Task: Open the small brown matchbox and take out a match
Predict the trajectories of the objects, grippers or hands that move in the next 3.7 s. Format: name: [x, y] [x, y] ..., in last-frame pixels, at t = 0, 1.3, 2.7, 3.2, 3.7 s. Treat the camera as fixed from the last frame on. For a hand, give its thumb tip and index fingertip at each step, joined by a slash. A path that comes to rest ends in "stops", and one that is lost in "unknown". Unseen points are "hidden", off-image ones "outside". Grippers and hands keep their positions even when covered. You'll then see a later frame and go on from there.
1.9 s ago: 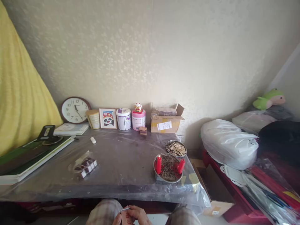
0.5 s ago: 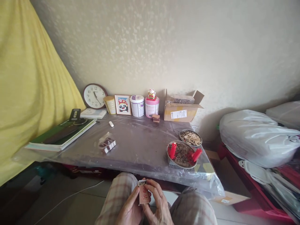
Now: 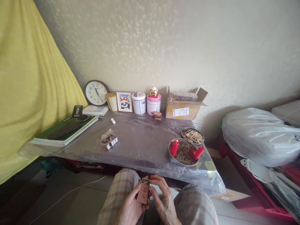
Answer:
small brown matchbox: [143, 192] [142, 203] [141, 204] [141, 202] [140, 200]
left hand: [141, 185]/[147, 179] [146, 190]/[150, 195] [144, 192]/[149, 185] unknown
right hand: [152, 188]/[149, 183] [152, 194]/[150, 197] [153, 197]/[149, 197] stops

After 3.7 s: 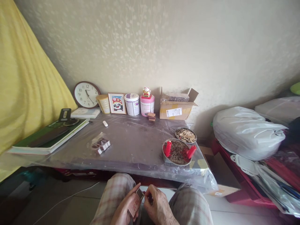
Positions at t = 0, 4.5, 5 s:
wooden match: [145, 194] [142, 214] hidden
right hand: [149, 197]/[145, 198] [149, 219]/[147, 215] [138, 219]/[134, 216]

